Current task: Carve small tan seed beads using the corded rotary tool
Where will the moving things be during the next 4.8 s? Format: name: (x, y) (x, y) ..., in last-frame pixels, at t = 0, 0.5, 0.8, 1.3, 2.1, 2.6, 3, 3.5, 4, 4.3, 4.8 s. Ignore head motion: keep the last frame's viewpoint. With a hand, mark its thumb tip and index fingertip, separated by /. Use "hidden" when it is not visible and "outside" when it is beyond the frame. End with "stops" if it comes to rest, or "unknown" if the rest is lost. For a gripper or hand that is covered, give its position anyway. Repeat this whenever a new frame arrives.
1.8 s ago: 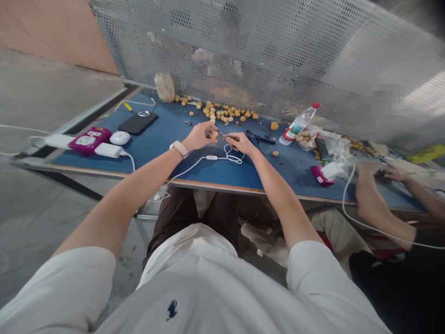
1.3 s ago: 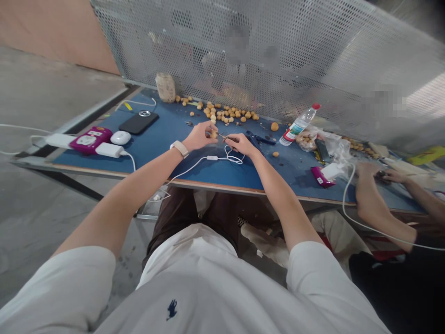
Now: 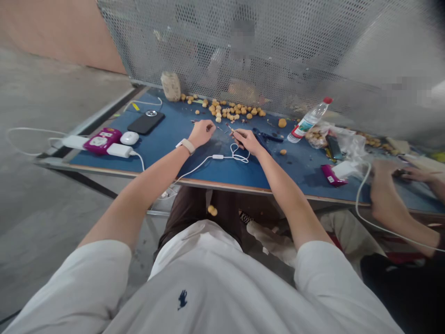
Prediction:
left hand: (215, 130)/(213, 134) (223, 136)/(224, 135) (222, 136)/(221, 136) (221, 156)/(223, 157) (218, 158)/(220, 153) (215, 151)/(217, 150) (222, 134)/(223, 132) (218, 133)/(220, 137) (204, 127)/(207, 131) (204, 126)/(208, 128) (195, 130)/(198, 127)
right hand: (232, 132)/(230, 137) (234, 130)/(231, 135) (234, 129)/(231, 135) (234, 129)/(231, 135) (234, 130)/(230, 136) (231, 130)/(229, 133) (227, 139)/(226, 140) (229, 138)/(228, 143) (226, 140)/(225, 143) (230, 136)/(227, 139) (229, 137)/(227, 140)

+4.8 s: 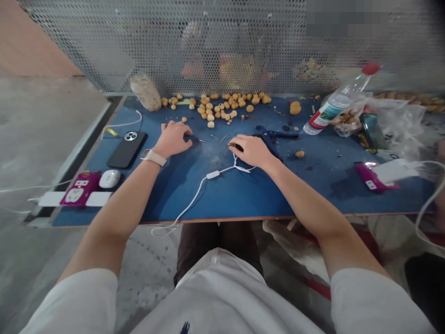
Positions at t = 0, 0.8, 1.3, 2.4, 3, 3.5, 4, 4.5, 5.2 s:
tan seed bead: hidden hidden hidden hidden hidden hidden hidden (207, 112) (221, 145)
left hand: (188, 142)/(191, 138) (190, 137)/(188, 137) (213, 142)/(214, 144) (222, 147)/(223, 150) (222, 156)/(217, 157) (206, 108)/(198, 112) (203, 117)/(205, 113) (208, 112)/(207, 108) (223, 151)/(216, 144)
right hand: (229, 147)/(227, 148) (230, 147)/(229, 151) (228, 146)/(227, 148) (225, 151)/(223, 153) (225, 156)/(224, 160) (224, 149)/(225, 154) (224, 151)/(225, 155) (227, 144)/(228, 149) (224, 146)/(225, 143)

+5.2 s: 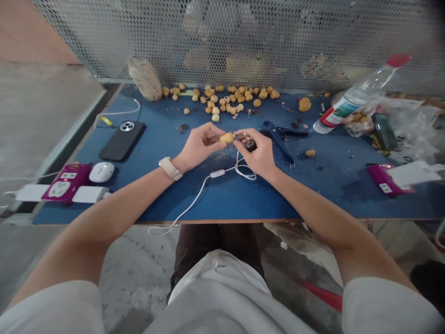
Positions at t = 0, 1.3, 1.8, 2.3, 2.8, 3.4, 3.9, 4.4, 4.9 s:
black rotary tool with white cord: (249, 144) (246, 141) (251, 136) (261, 136) (261, 137) (257, 141) (242, 141) stops
tan seed bead: (227, 138) (216, 164) (212, 164) (212, 162) (213, 161) (211, 161) (218, 148) (215, 145) (217, 132)
left hand: (230, 145)/(221, 138) (222, 170)/(214, 170) (220, 166)/(210, 169) (216, 153)/(212, 158) (213, 159)/(210, 164) (216, 157)/(213, 162) (221, 153)/(216, 153) (220, 154)/(214, 147) (217, 137)/(215, 138)
right hand: (231, 140)/(230, 137) (228, 139)/(236, 144) (236, 132)/(243, 142) (250, 128)/(248, 138) (250, 131)/(249, 142) (245, 137)/(247, 145) (227, 142)/(237, 143) (230, 138)/(240, 147) (231, 139)/(230, 140)

